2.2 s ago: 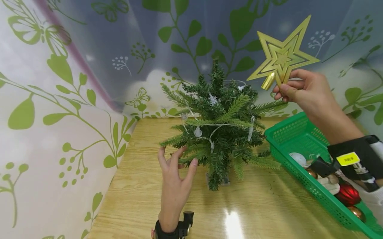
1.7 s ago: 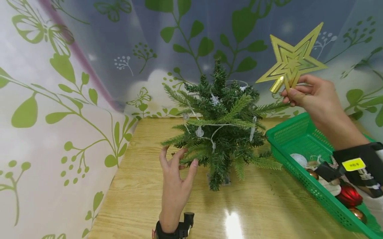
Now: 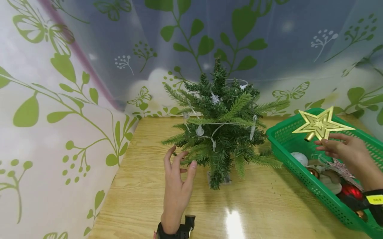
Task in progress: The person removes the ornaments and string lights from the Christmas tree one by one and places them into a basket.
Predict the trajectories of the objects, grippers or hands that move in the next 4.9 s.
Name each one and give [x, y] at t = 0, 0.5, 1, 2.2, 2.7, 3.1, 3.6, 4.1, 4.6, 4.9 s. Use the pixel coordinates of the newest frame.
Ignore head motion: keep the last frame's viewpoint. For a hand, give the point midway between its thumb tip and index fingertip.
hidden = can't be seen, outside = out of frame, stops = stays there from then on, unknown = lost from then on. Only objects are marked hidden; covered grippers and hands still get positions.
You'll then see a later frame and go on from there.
gold star tree topper: [321, 125] [317, 138] [314, 141] stops
white string lights: [218, 123] [218, 123] [218, 123] [218, 123] [218, 123] [217, 123] [220, 115] [222, 117] [230, 119] [230, 124]
left hand: [192, 154] [192, 154] [192, 155] [182, 156] [235, 151] [242, 154] [229, 155] [251, 163] [237, 157] [234, 158]
right hand: [317, 135] [313, 145] [310, 147] unknown

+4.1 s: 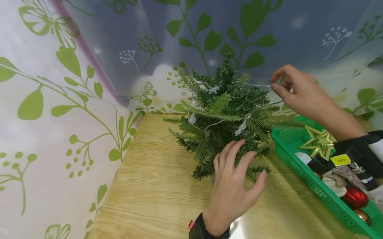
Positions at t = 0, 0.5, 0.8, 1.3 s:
white string lights: [227, 116] [237, 118] [236, 123] [215, 129]
left hand: [257, 163] [242, 156] [239, 157] [239, 158]
right hand: [267, 85] [287, 69] [263, 72] [231, 79]

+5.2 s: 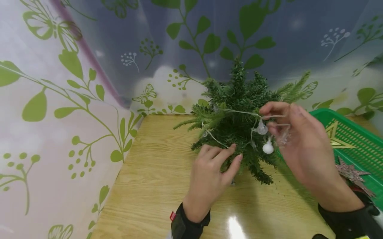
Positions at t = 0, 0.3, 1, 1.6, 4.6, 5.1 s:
white string lights: [262, 127] [253, 125] [234, 121] [226, 118] [250, 132] [209, 129]
left hand: [236, 150] [239, 150] [253, 156] [254, 156] [272, 209] [207, 177]

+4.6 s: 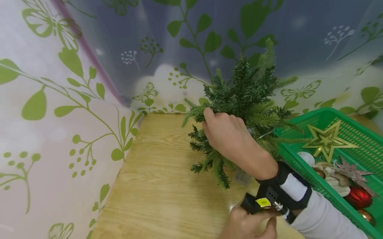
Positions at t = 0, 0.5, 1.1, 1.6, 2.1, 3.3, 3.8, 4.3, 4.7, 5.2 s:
white string lights: [251, 132] [210, 129] [231, 130] [239, 143] [239, 144] [240, 135] [258, 132] [254, 132] [256, 126] [261, 132]
small artificial Christmas tree: [239, 114] [238, 114] [238, 118] [236, 122] [234, 122] [234, 120] [231, 120] [231, 120] [233, 118] [234, 117]
left hand: [274, 209] [208, 176] [208, 186] [213, 183] [235, 184] [270, 181] [263, 199] [183, 153] [212, 166] [226, 174]
right hand: [206, 124] [214, 125] [230, 130] [230, 143] [234, 146] [239, 135] [251, 130] [250, 131] [254, 130] [255, 133]

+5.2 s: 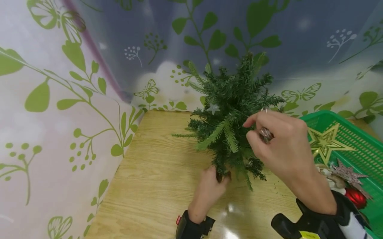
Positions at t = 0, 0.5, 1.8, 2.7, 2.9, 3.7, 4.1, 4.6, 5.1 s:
white string lights: [263, 131] [267, 125] hidden [235, 142] [236, 141] [245, 143] [242, 144] [244, 146] [251, 147]
small artificial Christmas tree: [236, 116] [237, 117] [245, 115] [244, 112] [244, 112] [243, 115] [241, 114] [241, 112] [244, 112]
left hand: [226, 172] [241, 175] [267, 178] [243, 174] [200, 134] [200, 121] [203, 130] [216, 145] [230, 156]
right hand: [258, 132] [259, 122] unknown

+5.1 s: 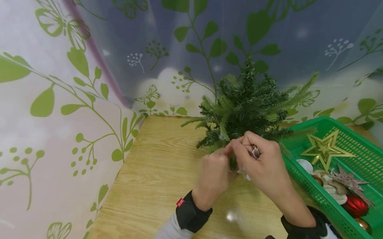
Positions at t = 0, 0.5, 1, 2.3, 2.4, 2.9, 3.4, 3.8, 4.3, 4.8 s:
white string lights: [252, 152] [250, 149] [248, 148] [278, 143] [279, 144] [276, 144] [278, 148] [272, 150] [264, 150] [256, 153]
small artificial Christmas tree: [245, 117] [245, 118] [244, 119] [232, 119] [230, 118] [231, 119] [231, 119] [231, 119] [227, 120] [229, 125]
left hand: [231, 161] [246, 162] [233, 160] [212, 160] [213, 160] [219, 161] [197, 138] [202, 142] [215, 156] [221, 163]
right hand: [238, 148] [235, 139] [238, 141] [266, 139] [269, 140] [272, 143] [273, 147] [267, 143] [261, 140] [247, 151]

